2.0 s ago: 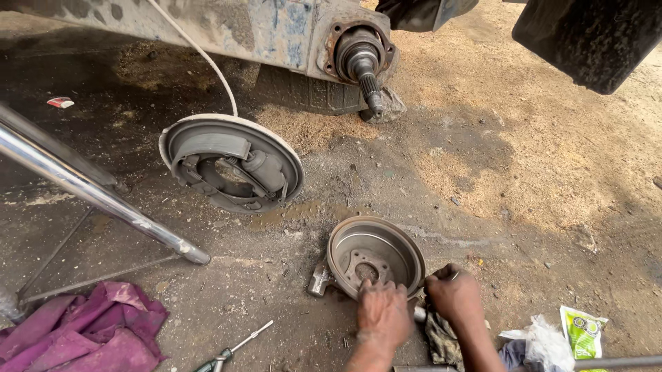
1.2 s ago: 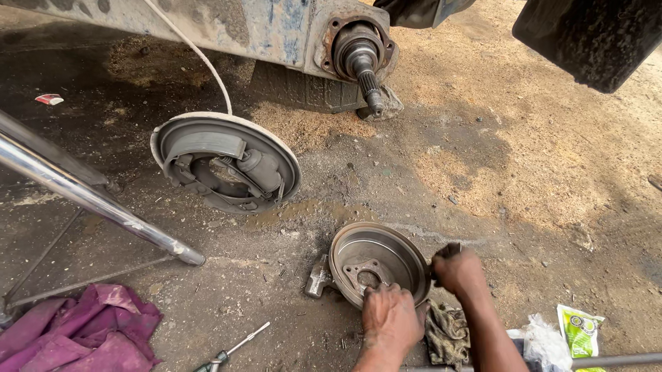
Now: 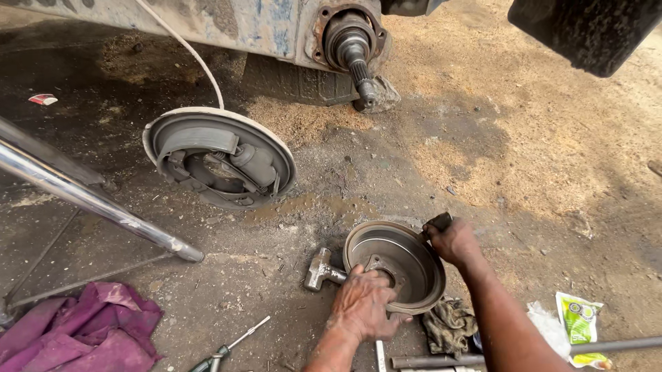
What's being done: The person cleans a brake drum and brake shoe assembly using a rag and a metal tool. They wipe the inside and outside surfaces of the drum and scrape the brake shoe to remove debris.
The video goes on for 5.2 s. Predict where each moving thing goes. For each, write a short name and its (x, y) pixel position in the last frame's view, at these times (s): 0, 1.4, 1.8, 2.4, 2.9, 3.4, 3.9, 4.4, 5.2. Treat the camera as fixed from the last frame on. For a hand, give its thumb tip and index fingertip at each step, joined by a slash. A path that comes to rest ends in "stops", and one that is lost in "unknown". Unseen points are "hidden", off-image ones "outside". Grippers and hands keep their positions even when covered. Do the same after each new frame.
round metal brake drum: (394, 267) (383, 261) (382, 267) (398, 267) (407, 278) (373, 261) stops
flat metal scraper blade: (438, 223) (424, 218) (455, 249) (464, 252) (484, 268) (428, 233) (442, 236) (418, 240) (419, 239)
left hand: (411, 321)/(388, 310) (427, 298)/(402, 312) (432, 314)/(409, 314) (433, 311)/(414, 301) (414, 331)/(387, 310) (406, 308)/(372, 301) (406, 302)/(372, 293) (409, 304)/(373, 298) (411, 302)/(375, 307)
right hand: (430, 231)/(429, 236) (411, 227)/(417, 235) (441, 265)/(450, 273) (446, 248)/(448, 250) (463, 269)/(464, 279) (414, 243)/(419, 254) (432, 234)/(429, 232) (416, 236)/(429, 248) (416, 242)/(431, 254)

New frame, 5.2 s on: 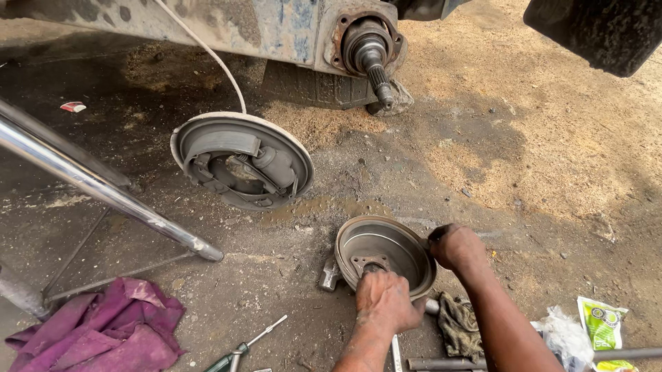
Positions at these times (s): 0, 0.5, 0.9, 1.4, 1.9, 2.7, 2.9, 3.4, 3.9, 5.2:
round metal brake drum: (386, 259) (387, 253) (402, 261) (406, 271) (403, 267) (405, 268) (408, 269) (411, 265) (405, 270) (409, 276)
flat metal scraper blade: (430, 240) (434, 240) (431, 222) (433, 229) (436, 237) hidden hidden hidden hidden (462, 292)
left hand: (423, 303)/(386, 308) (409, 305)/(380, 306) (456, 305)/(424, 309) (436, 321)/(405, 306) (434, 322)/(405, 298) (442, 320)/(402, 305) (440, 325)/(401, 303) (462, 311)/(419, 294) (452, 313)/(416, 319) (465, 303)/(438, 310)
right hand: (427, 243)/(442, 255) (435, 244)/(442, 248) (435, 233)/(433, 231) (453, 273)/(467, 269) (444, 246)/(441, 244) (442, 242)/(436, 239) (450, 262)/(457, 267) (454, 277)/(472, 273) (444, 252)/(440, 251) (451, 267)/(456, 266)

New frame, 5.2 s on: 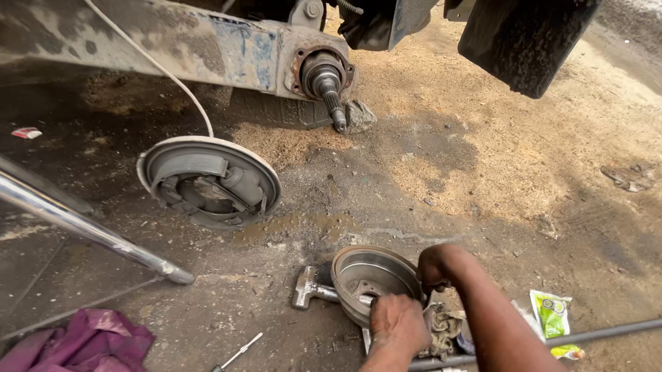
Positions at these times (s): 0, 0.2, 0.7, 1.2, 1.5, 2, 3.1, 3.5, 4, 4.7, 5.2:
round metal brake drum: (379, 285) (379, 276) (388, 281) (365, 311) (397, 241) (355, 247) (371, 253) stops
flat metal scraper blade: (427, 297) (431, 285) (461, 332) stops
dirty olive rag: (443, 331) (443, 331) (443, 331) (443, 331) (443, 331) (443, 331) (447, 336) (320, 221) (317, 255) (316, 277) (118, 160)
left hand: (431, 307)/(407, 316) (413, 328)/(390, 316) (388, 262)/(368, 269) (313, 269)/(313, 280) (427, 276)/(398, 249) (362, 284)/(361, 259) (306, 235)/(307, 212) (332, 168)/(364, 197) (344, 263)/(359, 200) (331, 204)/(329, 210) (179, 128)/(153, 106)
right hand: (417, 273)/(422, 272) (436, 277)/(435, 282) (433, 259)/(414, 271) (401, 278)/(372, 289) (478, 202)/(430, 201) (429, 287)/(448, 294) (495, 282)/(493, 315) (365, 209)/(359, 206) (369, 195)/(305, 206) (297, 234)/(356, 183) (438, 274)/(447, 282)

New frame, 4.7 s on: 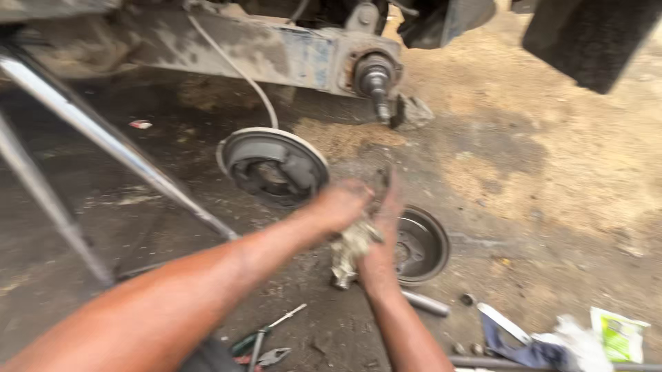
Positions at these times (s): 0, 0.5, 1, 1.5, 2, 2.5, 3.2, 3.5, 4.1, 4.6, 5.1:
flat metal scraper blade: (504, 323) (504, 323) (405, 170) (280, 126) (295, 142) (305, 170) (277, 148) (271, 133) (276, 131) (284, 140) (306, 156)
dirty olive rag: (352, 248) (207, 147) (184, 181) (163, 179) (175, 176) stops
left hand: (371, 192)/(369, 198) (249, 122)/(230, 106) (245, 160)/(243, 124) (248, 175)/(251, 141) (248, 174)/(253, 148) (254, 173)/(257, 141) (257, 175)/(259, 142) (256, 174)/(259, 143) (251, 179)/(255, 141) (253, 178)/(258, 141) (265, 185)/(268, 138)
right hand: (338, 214)/(393, 172) (480, 272)/(490, 281) (427, 183)/(432, 174) (308, 152)/(291, 142) (300, 159)/(295, 150) (331, 178)/(334, 162) (308, 157)/(314, 148) (303, 151)/(303, 144) (302, 163)/(293, 147) (297, 164)/(287, 147) (314, 191)/(304, 172)

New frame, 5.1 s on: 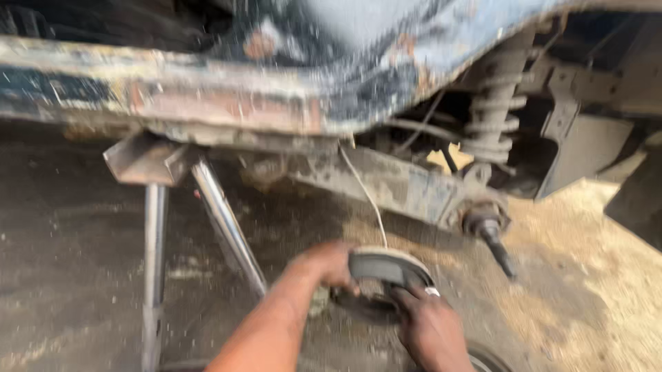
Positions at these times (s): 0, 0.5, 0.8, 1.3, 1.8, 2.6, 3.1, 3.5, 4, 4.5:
brake shoe assembly on backing plate: (381, 286) (396, 278) (423, 271) (420, 273) (412, 278) (422, 303) (412, 289) (422, 294) (407, 289) (416, 298)
flat metal scraper blade: (422, 288) (431, 281) (444, 273) (434, 273) (438, 265) (447, 248) (452, 260) (456, 263) (439, 254) (479, 318)
left hand: (361, 300)/(364, 247) (378, 298)/(374, 269) (396, 295)/(387, 256) (390, 295)/(387, 260) (393, 299)/(393, 260) (397, 301)/(395, 263) (397, 288)/(391, 243) (404, 288)/(396, 241) stops
right hand: (406, 316)/(398, 293) (437, 270)/(438, 261) (442, 274)/(438, 262) (444, 267)/(446, 262) (357, 154)/(368, 152) (456, 240)/(452, 237) (443, 269)/(436, 251) (442, 271)/(439, 252) (435, 270)/(431, 250) (459, 306)/(492, 291)

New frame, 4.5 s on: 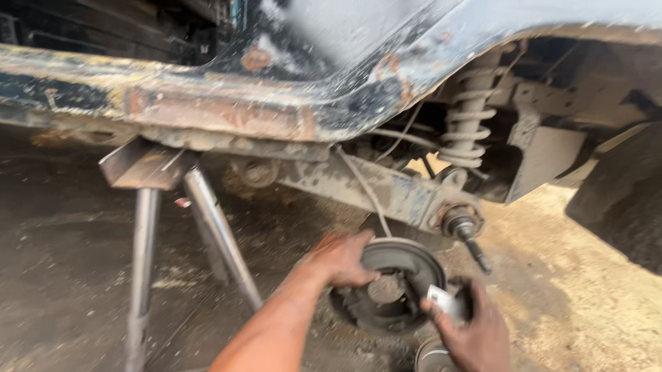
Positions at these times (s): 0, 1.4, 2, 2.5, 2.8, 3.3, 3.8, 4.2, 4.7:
brake shoe assembly on backing plate: (388, 285) (464, 258) (466, 262) (457, 263) (466, 260) (466, 261) (469, 259) (463, 253) (461, 257)
flat metal scraper blade: (445, 302) (578, 242) (445, 221) (445, 219) (441, 221) (460, 216) (499, 187) (525, 245) (529, 245)
dirty olive rag: hidden hidden (385, 279) (399, 281) (396, 279) (415, 279) (417, 288) (415, 283) (417, 282)
left hand: (378, 279)/(369, 237) (439, 270)/(401, 210) (422, 235)/(419, 219) (417, 227)/(406, 210) (426, 225)/(408, 224) (453, 218)/(433, 217) (480, 257)/(434, 205) stops
right hand: (427, 292)/(456, 277) (576, 244)/(565, 231) (468, 225)/(440, 204) (459, 217)/(468, 208) (459, 226)/(472, 226) (476, 214)/(478, 188) (508, 210)/(496, 207) (514, 245)/(509, 244) (508, 237)/(507, 239)

